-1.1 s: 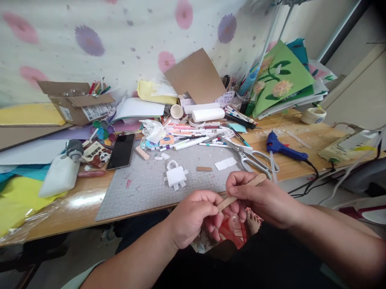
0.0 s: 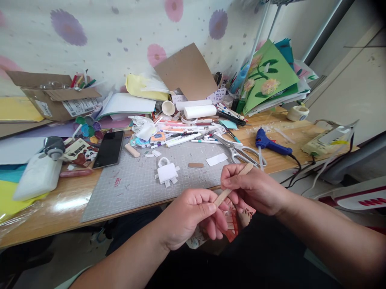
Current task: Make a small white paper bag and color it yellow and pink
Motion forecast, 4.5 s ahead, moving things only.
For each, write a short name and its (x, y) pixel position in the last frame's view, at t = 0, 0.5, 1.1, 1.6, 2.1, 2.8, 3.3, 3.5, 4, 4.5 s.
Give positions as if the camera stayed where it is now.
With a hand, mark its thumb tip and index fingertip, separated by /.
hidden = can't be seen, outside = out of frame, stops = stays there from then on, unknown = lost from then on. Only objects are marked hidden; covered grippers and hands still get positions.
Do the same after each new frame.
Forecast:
pointed wooden craft stick: (232, 185) (233, 183) (230, 184) (231, 185) (231, 187) (233, 190) (234, 190) (235, 189) (239, 189) (240, 186)
left hand: (224, 204)/(226, 213) (223, 196)/(219, 212) (223, 195)/(220, 210) (224, 202)/(226, 212) (230, 202)/(225, 217) (224, 213)/(234, 217) (223, 209)/(226, 218) (219, 212)/(224, 217) (232, 210)/(230, 224) (233, 198)/(225, 220)
right hand: (221, 183)/(226, 186) (218, 183)/(223, 188) (215, 183)/(222, 188) (220, 184)/(225, 187) (220, 189)/(225, 189) (225, 187)/(228, 188) (224, 191)/(229, 193) (222, 192)/(229, 195) (229, 190)/(233, 191) (217, 194)/(221, 194)

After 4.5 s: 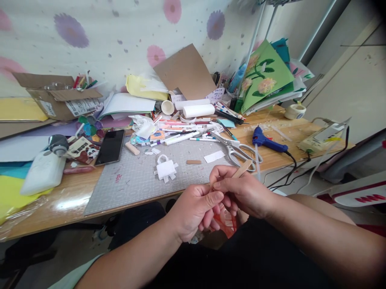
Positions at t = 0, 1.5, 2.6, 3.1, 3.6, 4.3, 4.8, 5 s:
pointed wooden craft stick: (232, 180) (229, 188) (230, 183) (225, 184) (222, 187) (229, 184) (228, 190) (228, 190)
left hand: (225, 190)/(218, 211) (226, 194)/(222, 215) (228, 203)/(233, 209) (222, 192)/(219, 213) (212, 177)/(220, 215) (227, 198)/(227, 212) (225, 201)/(233, 214) (229, 199)/(231, 213)
right hand: (211, 187)/(215, 188) (217, 174)/(216, 175) (220, 169)/(219, 168) (213, 175)/(214, 173) (212, 176)/(212, 175) (219, 173)/(219, 170) (219, 177)/(219, 173) (219, 178)/(219, 175)

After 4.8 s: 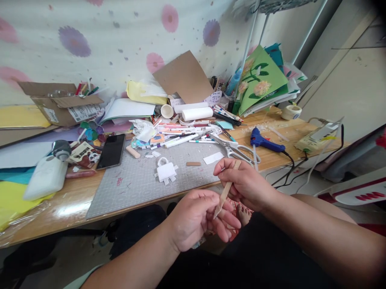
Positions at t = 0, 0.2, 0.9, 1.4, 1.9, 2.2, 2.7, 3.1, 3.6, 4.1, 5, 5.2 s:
pointed wooden craft stick: (227, 189) (227, 189) (228, 187) (230, 184) (226, 187) (224, 188) (231, 182) (230, 181) (231, 177) (235, 181) (236, 177) (236, 178)
left hand: (224, 201)/(232, 213) (228, 198)/(231, 212) (233, 208)/(236, 210) (227, 198)/(226, 215) (224, 191)/(217, 213) (234, 200)/(216, 209) (218, 192)/(216, 209) (208, 182)/(208, 194) (215, 185)/(217, 187) (210, 178)/(207, 193) (210, 185)/(215, 196) (211, 187)/(215, 198)
right hand: (218, 177)/(218, 174) (218, 178)/(218, 175) (220, 175)/(220, 171) (221, 174)/(220, 171) (216, 177)/(216, 177) (217, 178)/(215, 178) (222, 170)/(221, 171) (223, 173)/(221, 176) (232, 168)/(230, 173) (230, 174)/(229, 180) (231, 168)/(232, 175) (230, 169)/(233, 176)

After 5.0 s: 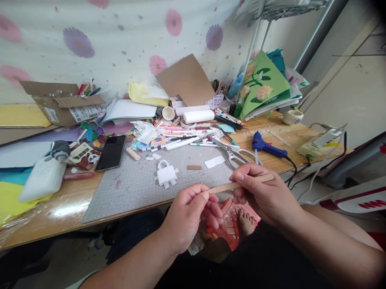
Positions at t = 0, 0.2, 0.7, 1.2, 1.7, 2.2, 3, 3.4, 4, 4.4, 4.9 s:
pointed wooden craft stick: (239, 184) (239, 184) (236, 188) (230, 188) (234, 184) (236, 190) (236, 191) (239, 185) (237, 190) (241, 190) (242, 195)
left hand: (212, 191)/(217, 203) (213, 193)/(217, 205) (204, 199)/(206, 211) (201, 200)/(203, 211) (205, 200)/(209, 214) (204, 210)/(211, 216) (206, 209)/(210, 216) (209, 207)/(215, 211) (204, 209)/(212, 213) (212, 204)/(217, 212) (207, 214)/(215, 219)
right hand: (234, 174)/(235, 181) (234, 175)/(236, 182) (221, 183)/(227, 195) (217, 180)/(223, 192) (221, 177)/(227, 188) (222, 185)/(226, 197) (223, 184)/(229, 195) (224, 178)/(230, 189) (224, 182)/(229, 194) (227, 185)/(232, 196) (229, 187)/(234, 199)

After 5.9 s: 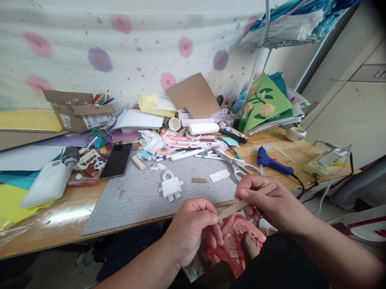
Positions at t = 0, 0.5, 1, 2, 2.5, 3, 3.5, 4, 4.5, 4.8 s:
pointed wooden craft stick: (246, 201) (236, 203) (235, 198) (238, 200) (231, 203) (233, 202) (229, 207) (238, 207) (246, 205) (240, 206)
left hand: (220, 217)/(219, 222) (201, 209)/(200, 213) (199, 198)/(196, 203) (203, 190)/(200, 195) (207, 196)/(201, 200) (205, 194)/(200, 198) (203, 203)/(198, 204) (206, 202)/(211, 204) (212, 206)/(211, 208) (210, 205)/(210, 208)
right hand: (237, 191)/(241, 200) (234, 212)/(230, 207) (235, 205)/(232, 201) (238, 208)/(232, 205) (238, 199)/(230, 219) (240, 201)/(230, 216) (233, 202)/(228, 222) (245, 198)/(245, 224) (252, 202)/(250, 218) (244, 198)/(245, 221)

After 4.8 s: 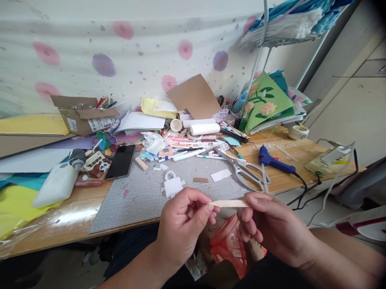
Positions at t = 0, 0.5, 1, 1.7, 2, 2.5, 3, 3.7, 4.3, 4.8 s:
pointed wooden craft stick: (241, 204) (240, 205) (234, 211) (238, 209) (232, 207) (235, 207) (226, 204) (228, 205) (217, 202) (219, 204)
left hand: (212, 204)/(211, 206) (208, 195)/(202, 200) (206, 193)/(205, 199) (205, 200)/(200, 204) (216, 208)/(211, 214) (206, 195)/(206, 206) (211, 198)/(206, 203) (217, 204)/(210, 209) (204, 196)/(198, 201) (209, 200)/(203, 205)
right hand: (245, 197)/(246, 219) (241, 205)/(236, 221) (240, 223)/(233, 232) (243, 209)/(236, 225) (242, 204)/(232, 222) (238, 205)/(230, 218) (234, 207)/(226, 220) (229, 206)/(226, 228) (217, 208)/(220, 233) (218, 208)/(215, 225)

